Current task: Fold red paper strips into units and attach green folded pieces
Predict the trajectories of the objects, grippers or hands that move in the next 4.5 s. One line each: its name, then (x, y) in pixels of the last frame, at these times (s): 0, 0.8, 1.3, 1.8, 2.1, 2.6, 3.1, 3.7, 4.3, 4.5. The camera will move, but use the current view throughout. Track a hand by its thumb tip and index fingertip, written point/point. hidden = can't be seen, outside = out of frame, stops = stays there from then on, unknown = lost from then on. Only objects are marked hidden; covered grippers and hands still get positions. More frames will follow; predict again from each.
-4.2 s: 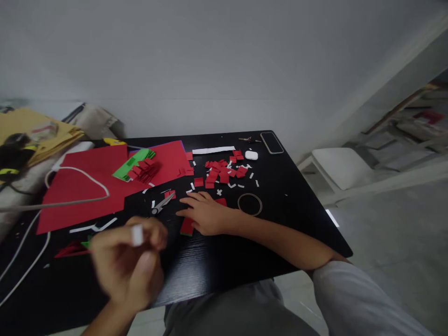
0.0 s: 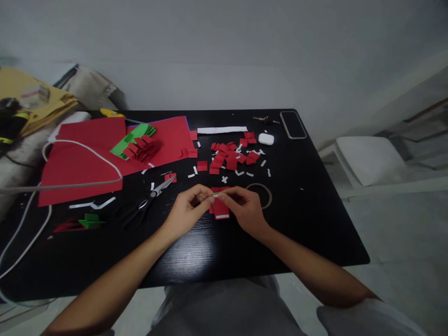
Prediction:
left hand: (216, 198)/(213, 199) (216, 197)/(214, 199) (216, 199)/(215, 201) (214, 203)/(216, 205) stops

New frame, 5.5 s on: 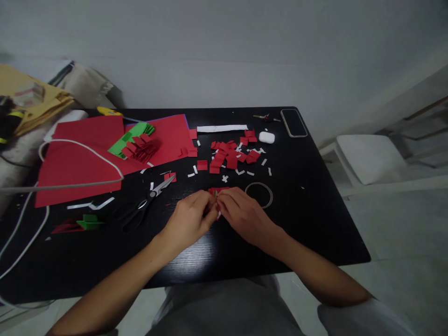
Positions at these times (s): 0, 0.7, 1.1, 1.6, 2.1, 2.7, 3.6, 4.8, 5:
red and green folded paper unit: (216, 204) (217, 207) (218, 206) (218, 207) (211, 193) (211, 189) stops
left hand: (213, 206)/(213, 210) (213, 202)/(212, 208) (213, 204)/(214, 209) (213, 204)/(214, 209) (205, 188)/(202, 192) (207, 185)/(203, 187) (218, 205)/(214, 205) (220, 202)/(215, 202) (218, 201)/(211, 206)
right hand: (221, 204)/(216, 206) (221, 199)/(216, 201) (222, 199)/(215, 200) (222, 199)/(217, 202) (242, 179)/(240, 181) (218, 199)/(219, 187) (219, 198)/(221, 188) (223, 196)/(219, 194) (222, 195)/(219, 195)

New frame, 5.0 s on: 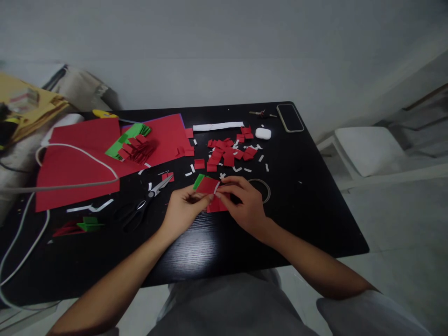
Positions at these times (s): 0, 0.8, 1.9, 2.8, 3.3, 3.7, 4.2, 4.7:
red and green folded paper unit: (206, 186) (213, 192) (215, 192) (215, 191) (214, 188) (214, 193) (211, 190) (203, 183)
right hand: (220, 192)/(216, 192) (218, 197)/(213, 199) (219, 196)/(215, 200) (219, 196)/(216, 200) (220, 196)/(214, 200) (219, 201)/(218, 206) (219, 198)/(218, 203) (233, 180)/(234, 181)

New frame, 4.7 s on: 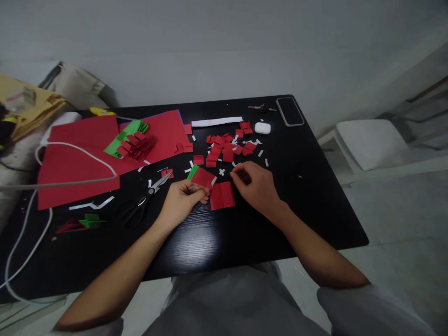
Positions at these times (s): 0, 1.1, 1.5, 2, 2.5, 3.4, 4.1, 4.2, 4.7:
red and green folded paper unit: (202, 178) (207, 185) (211, 193) (212, 186) (202, 182) (213, 193) stops
left hand: (209, 190)/(206, 193) (210, 195)/(208, 201) (203, 192)/(209, 184) (210, 186)/(207, 185) (200, 179)/(198, 180) (209, 189)/(208, 188) stops
right hand: (232, 175)/(233, 176) (223, 184)/(218, 175) (217, 190)/(219, 189) (216, 190)/(225, 186) (218, 197)/(218, 183) (223, 188)/(219, 181) stops

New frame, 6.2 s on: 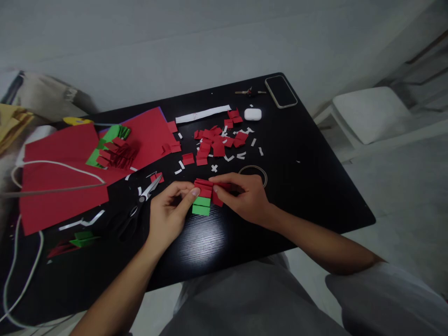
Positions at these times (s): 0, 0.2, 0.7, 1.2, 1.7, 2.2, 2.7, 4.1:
left hand: (198, 190)/(197, 190) (198, 190)/(197, 190) (199, 190)/(197, 190) (198, 190)/(197, 191) (199, 189)/(197, 190) (199, 191)/(197, 192) (199, 192)/(197, 181) (196, 196)/(195, 188)
right hand: (215, 187)/(207, 182) (215, 188)/(207, 182) (214, 189)/(206, 182) (215, 189)/(205, 184) (214, 190)/(205, 185) (210, 191)/(206, 185) (209, 191)/(207, 184) (206, 198)/(207, 186)

